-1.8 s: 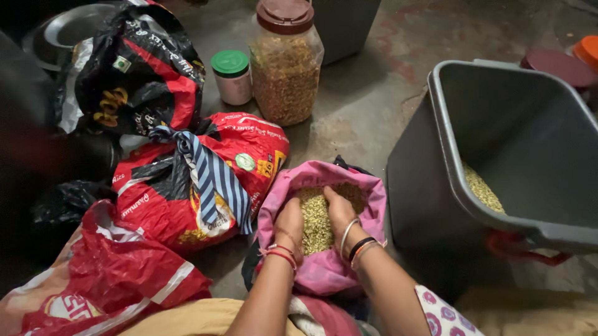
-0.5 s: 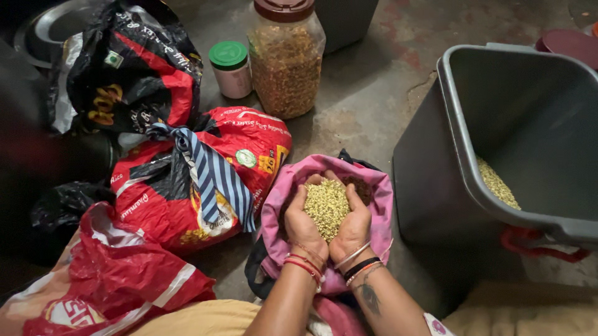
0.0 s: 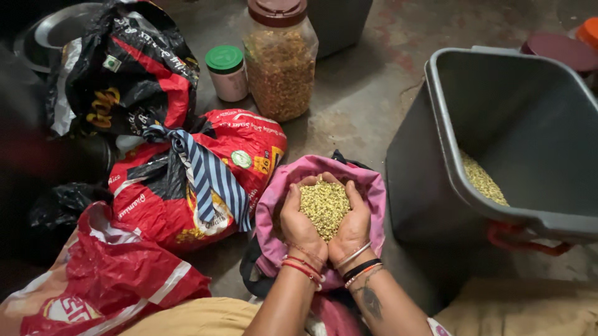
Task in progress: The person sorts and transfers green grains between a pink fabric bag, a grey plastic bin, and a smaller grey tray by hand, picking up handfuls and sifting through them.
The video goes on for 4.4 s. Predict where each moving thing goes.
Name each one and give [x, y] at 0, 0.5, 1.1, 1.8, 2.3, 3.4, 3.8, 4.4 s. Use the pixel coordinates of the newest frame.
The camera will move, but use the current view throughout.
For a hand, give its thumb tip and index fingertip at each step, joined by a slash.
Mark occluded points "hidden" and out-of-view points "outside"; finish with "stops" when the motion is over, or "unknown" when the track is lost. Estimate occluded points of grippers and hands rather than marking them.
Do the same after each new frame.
handful of green grains: [324, 207] [353, 168] [561, 77] [514, 101] [516, 102] [515, 103] [515, 103] [517, 111]
left hand: [289, 185]/[310, 180] [305, 141]/[336, 133] [506, 43]/[554, 25] [476, 72]/[503, 66] [474, 72]/[501, 68] [474, 74]/[508, 69] [479, 67]/[508, 69] [500, 68]/[513, 75]
right hand: [351, 181]/[326, 176] [390, 133]/[354, 127] outside/[586, 27] [556, 72]/[522, 64] [558, 71]/[523, 65] [558, 69]/[527, 65] [563, 67]/[521, 65] [541, 67]/[513, 68]

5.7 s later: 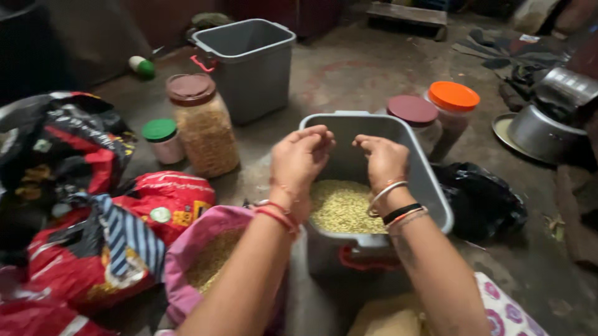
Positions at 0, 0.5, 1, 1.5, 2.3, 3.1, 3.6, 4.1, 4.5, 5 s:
pink fabric bag: [217, 264] [217, 264] [217, 264] [227, 268] [231, 268] [229, 259] [238, 262] stops
left hand: [316, 135]/[322, 128] [214, 212]/[223, 204] [220, 272]/[225, 251] [211, 260]/[210, 232] [219, 328]/[223, 292] [223, 295]/[209, 298] [229, 233]/[220, 227] [228, 238]/[229, 241] [214, 237]/[236, 231] [218, 233]/[237, 233]
right hand: [366, 142]/[357, 137] [258, 166]/[241, 157] [221, 279]/[226, 257] [249, 274]/[240, 264] [251, 296]/[248, 287] [235, 313]/[247, 296] [245, 229]/[255, 232] [251, 232]/[242, 234] [261, 231]/[246, 227] [262, 227]/[243, 222]

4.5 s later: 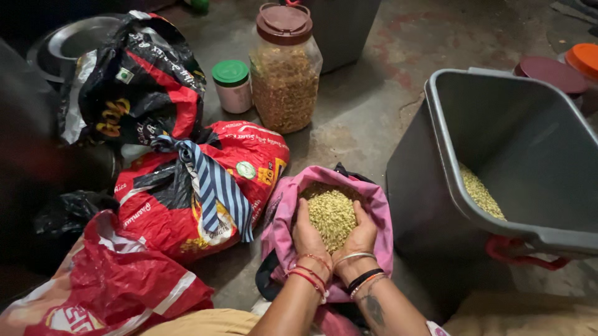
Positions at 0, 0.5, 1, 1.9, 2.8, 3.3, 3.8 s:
handful of green grains: [331, 217] [337, 221] [339, 219] [371, 178] [531, 142] [524, 144] [526, 146]
left hand: [300, 202]/[322, 198] [307, 198]/[328, 201] [306, 194]/[333, 191] [325, 148]/[362, 143] [488, 108]/[526, 106] [485, 109]/[518, 109] [491, 108]/[528, 111]
right hand: [355, 201]/[335, 195] [363, 197]/[340, 189] [366, 194]/[342, 188] [407, 144]/[374, 138] [577, 119]/[547, 107] [567, 121]/[540, 110] [562, 121]/[537, 114]

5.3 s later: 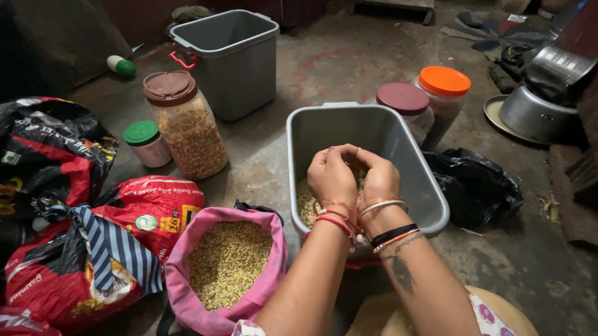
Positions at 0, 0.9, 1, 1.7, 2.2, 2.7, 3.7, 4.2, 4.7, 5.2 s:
handful of green grains: hidden hidden hidden hidden hidden hidden [237, 269] [228, 257] [222, 255] [218, 250]
left hand: [336, 148]/[349, 150] [327, 146]/[341, 147] [317, 145]/[332, 146] [209, 223]/[224, 219] [220, 240]/[214, 225] [219, 242]/[219, 230] [216, 244]/[227, 258] [201, 244]/[221, 237] [189, 242]/[213, 232] [183, 237]/[205, 229]
right hand: [360, 150]/[350, 149] [366, 143]/[352, 138] [361, 138]/[347, 131] [226, 219]/[219, 218] [224, 234]/[240, 224] [230, 239]/[240, 229] [237, 237]/[241, 242] [246, 231]/[230, 233] [245, 227]/[222, 227] [238, 220]/[216, 220]

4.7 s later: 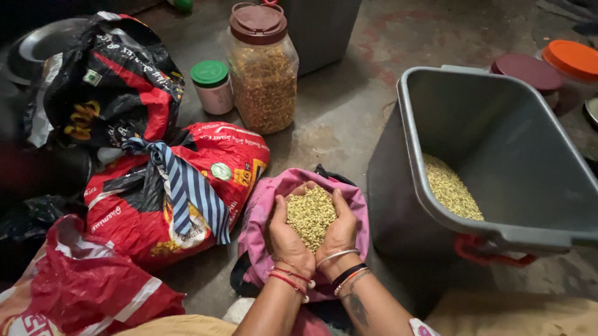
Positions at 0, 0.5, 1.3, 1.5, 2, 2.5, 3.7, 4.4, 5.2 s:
handful of green grains: [310, 215] [313, 208] [451, 106] [493, 114] [485, 140] [480, 140] [475, 145] [475, 144] hidden
left hand: [277, 195]/[303, 189] [276, 188]/[300, 184] [402, 71]/[448, 60] [447, 78]/[491, 72] [448, 107]/[478, 108] [443, 110]/[470, 111] [440, 110]/[468, 113] [446, 119]/[455, 118] [449, 125]/[446, 126]
right hand: [336, 189]/[312, 185] [337, 179]/[314, 176] [499, 68]/[469, 57] [540, 84]/[507, 71] [524, 116]/[496, 108] [517, 116]/[492, 109] [512, 115]/[483, 110] [494, 117]/[479, 114] [479, 124]/[470, 119]

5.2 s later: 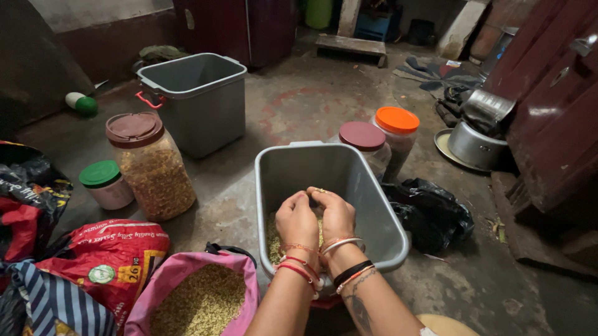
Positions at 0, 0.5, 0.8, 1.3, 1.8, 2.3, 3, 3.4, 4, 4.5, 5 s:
handful of green grains: hidden hidden hidden hidden hidden hidden hidden [197, 305] [189, 298] [174, 284] [232, 183]
left hand: [301, 195]/[303, 194] [298, 194]/[301, 189] [283, 190]/[292, 183] [162, 221]/[174, 213] [177, 280]/[187, 274] [184, 284]/[182, 286] [194, 288]/[197, 286] [177, 288]/[197, 280] [163, 286]/[181, 277] [140, 271]/[161, 261] [186, 160]/[214, 151]
right hand: [316, 193]/[311, 189] [323, 190]/[316, 185] [323, 183]/[309, 179] [205, 206]/[193, 203] [181, 278]/[179, 281] [213, 277]/[232, 272] [201, 282]/[211, 280] [208, 276]/[195, 284] [202, 270]/[188, 269] [195, 250]/[176, 252] [259, 149]/[233, 146]

